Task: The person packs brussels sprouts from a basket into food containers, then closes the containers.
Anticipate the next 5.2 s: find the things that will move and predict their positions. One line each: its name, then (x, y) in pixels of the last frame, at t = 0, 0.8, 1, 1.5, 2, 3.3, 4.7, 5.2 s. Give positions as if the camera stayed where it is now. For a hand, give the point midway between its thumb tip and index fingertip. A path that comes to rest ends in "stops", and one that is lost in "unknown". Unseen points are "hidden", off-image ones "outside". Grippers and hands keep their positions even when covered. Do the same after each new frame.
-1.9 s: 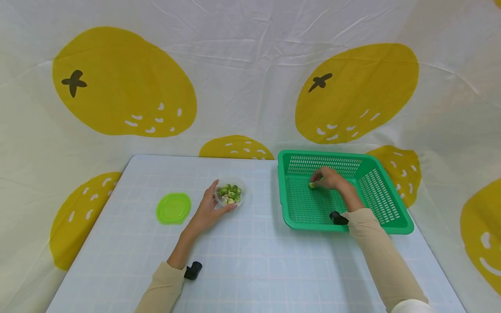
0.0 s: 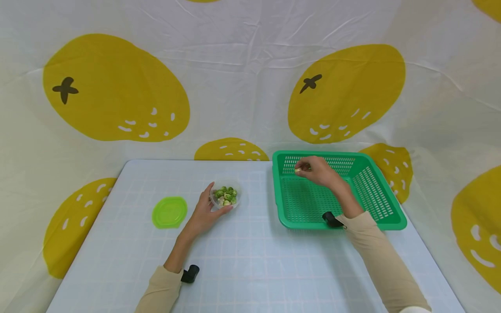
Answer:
halved brussels sprout: (298, 170) (284, 170) (278, 171) (261, 174) (249, 178) (233, 195) hidden hidden
right hand: (297, 172) (282, 172) (276, 173) (259, 176) (245, 180) (230, 196) (234, 186) (236, 189)

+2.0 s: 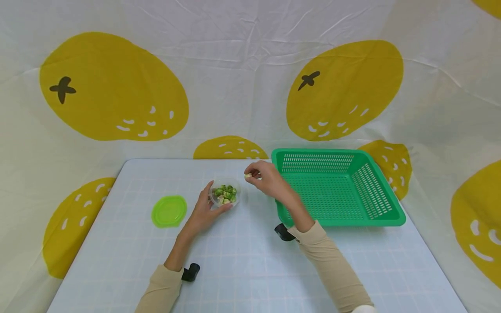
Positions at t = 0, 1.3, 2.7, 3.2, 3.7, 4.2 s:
halved brussels sprout: (247, 177) (232, 193) hidden hidden hidden hidden
right hand: (244, 178) (229, 194) (233, 184) (235, 187) stops

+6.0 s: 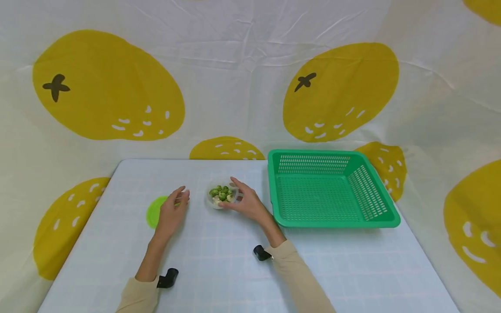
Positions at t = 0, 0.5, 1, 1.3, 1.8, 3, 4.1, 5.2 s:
lime green plastic lid: (160, 211) (160, 211) (160, 211) (160, 211) (164, 211) (164, 207) (184, 189) (213, 186)
left hand: (184, 191) (160, 197) (144, 207) (141, 212) (142, 216) (144, 212) (165, 193) (195, 188)
right hand: (224, 192) (224, 191) (224, 191) (224, 191) (224, 191) (224, 190) (225, 179) (224, 180)

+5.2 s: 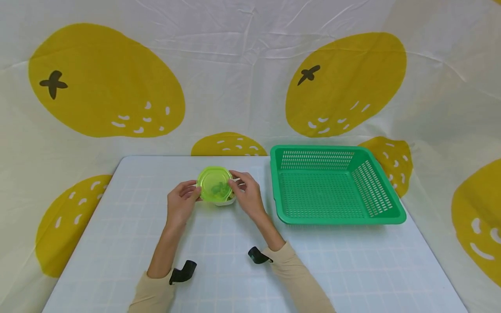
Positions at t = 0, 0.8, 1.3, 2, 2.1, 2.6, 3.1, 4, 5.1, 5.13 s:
left hand: (197, 186) (205, 188) (206, 190) (206, 190) (206, 190) (206, 193) (206, 192) (206, 189) stops
right hand: (226, 177) (232, 177) (233, 178) (232, 182) (232, 184) (234, 188) (235, 189) (234, 186) (233, 181) (233, 181)

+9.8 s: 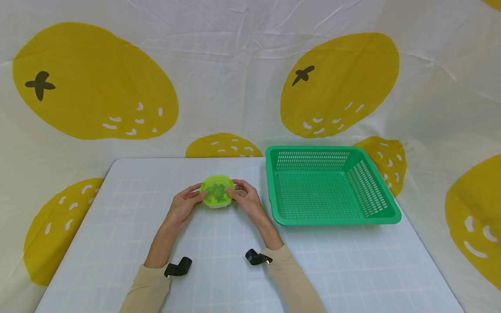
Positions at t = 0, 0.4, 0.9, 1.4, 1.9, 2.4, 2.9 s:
left hand: (202, 189) (201, 191) (199, 190) (194, 187) (190, 184) (185, 184) (177, 187)
right hand: (227, 186) (227, 186) (230, 184) (228, 186) (234, 183) (250, 181) (271, 182)

